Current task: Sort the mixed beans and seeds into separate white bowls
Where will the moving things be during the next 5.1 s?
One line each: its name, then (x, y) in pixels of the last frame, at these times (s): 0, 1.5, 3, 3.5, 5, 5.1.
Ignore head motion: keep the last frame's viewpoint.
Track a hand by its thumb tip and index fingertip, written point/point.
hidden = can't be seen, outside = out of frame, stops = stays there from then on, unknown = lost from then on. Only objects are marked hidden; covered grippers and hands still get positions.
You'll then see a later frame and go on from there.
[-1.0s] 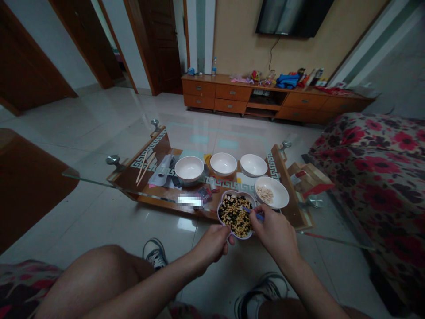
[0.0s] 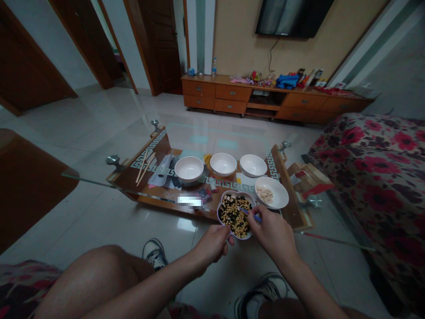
blue tweezers: (251, 214) (271, 207) (245, 225) (248, 224) (254, 217) (260, 212)
right hand: (251, 213)/(253, 217) (266, 203)/(269, 206) (245, 223)/(245, 224) (245, 222)/(248, 224) (252, 215)/(253, 216) (257, 212)/(258, 213)

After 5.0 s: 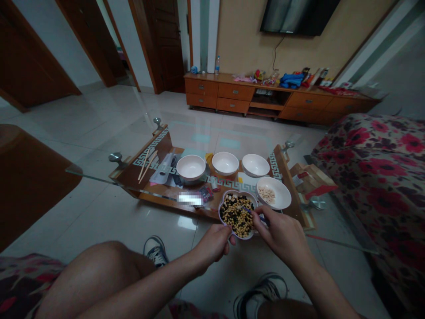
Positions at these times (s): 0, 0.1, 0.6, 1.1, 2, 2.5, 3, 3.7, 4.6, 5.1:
blue tweezers: (257, 216) (263, 212) (283, 201) (282, 201) (251, 217) (253, 213) (254, 213) (246, 214) (241, 216) (239, 215)
right hand: (255, 214)/(256, 216) (260, 211)/(261, 212) (284, 201)/(287, 203) (281, 202)/(284, 204) (250, 217)/(251, 220) (252, 215)/(252, 216) (251, 213)/(251, 214) (246, 214)/(245, 213) (239, 217)/(236, 215) (239, 217)/(237, 215)

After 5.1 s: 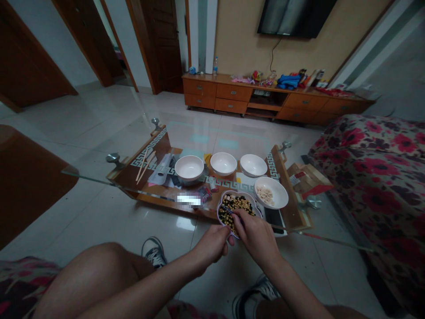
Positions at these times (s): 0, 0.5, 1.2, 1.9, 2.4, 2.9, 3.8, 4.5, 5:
blue tweezers: (236, 215) (249, 206) (274, 198) (259, 205) (251, 208) (239, 218) (249, 208) stops
right hand: (236, 217)/(233, 215) (248, 209)/(246, 204) (274, 202)/(276, 199) (257, 206)/(258, 203) (251, 210)/(251, 208) (241, 218)/(239, 217) (248, 210)/(247, 209) (248, 210)/(247, 209) (250, 208)/(247, 205)

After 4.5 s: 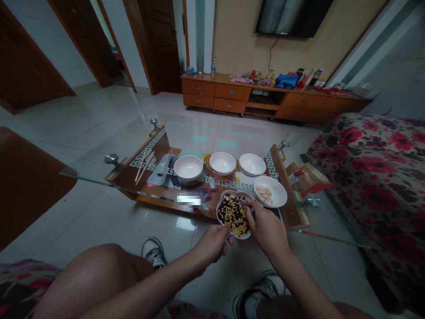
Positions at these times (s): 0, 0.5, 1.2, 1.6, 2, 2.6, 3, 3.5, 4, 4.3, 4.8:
blue tweezers: (249, 207) (249, 204) (267, 201) (266, 199) (261, 202) (257, 208) (256, 209) (256, 208) (256, 208) (256, 208) (257, 204)
right hand: (248, 208)/(247, 207) (250, 207)/(248, 204) (267, 203)/(269, 200) (267, 203)/(268, 200) (262, 203)/(263, 200) (258, 208)/(258, 209) (257, 210)/(258, 212) (258, 209)/(258, 212) (257, 209)/(258, 213) (258, 209)/(258, 211) (258, 206)/(257, 205)

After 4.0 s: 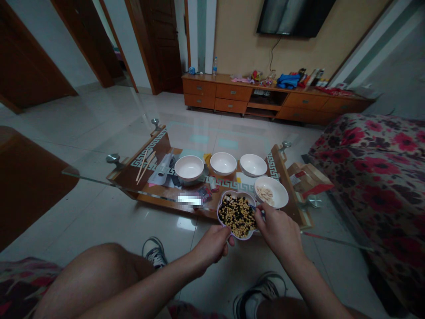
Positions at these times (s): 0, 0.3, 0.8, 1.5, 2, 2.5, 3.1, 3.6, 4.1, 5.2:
blue tweezers: (257, 209) (257, 209) (258, 205) (273, 201) (257, 209) (250, 213) (246, 222) (251, 216) (241, 218) (247, 216)
right hand: (258, 210)/(259, 213) (259, 210)/(260, 212) (259, 206)/(258, 206) (274, 203)/(274, 201) (257, 211)/(257, 212) (253, 214)/(252, 215) (249, 222)/(248, 223) (253, 214)/(255, 217) (244, 219)/(243, 221) (250, 218)/(249, 219)

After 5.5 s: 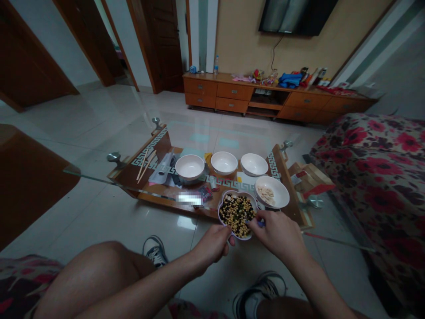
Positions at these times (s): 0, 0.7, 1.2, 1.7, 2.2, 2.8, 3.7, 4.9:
blue tweezers: (254, 222) (259, 210) (248, 213) (250, 210) (253, 210) (239, 214) (241, 211) (241, 207)
right hand: (254, 219)/(258, 225) (260, 210)/(260, 213) (250, 213)/(248, 214) (251, 212)/(247, 211) (254, 211)/(250, 211) (242, 217)/(236, 212) (244, 212)/(238, 208) (243, 210)/(239, 205)

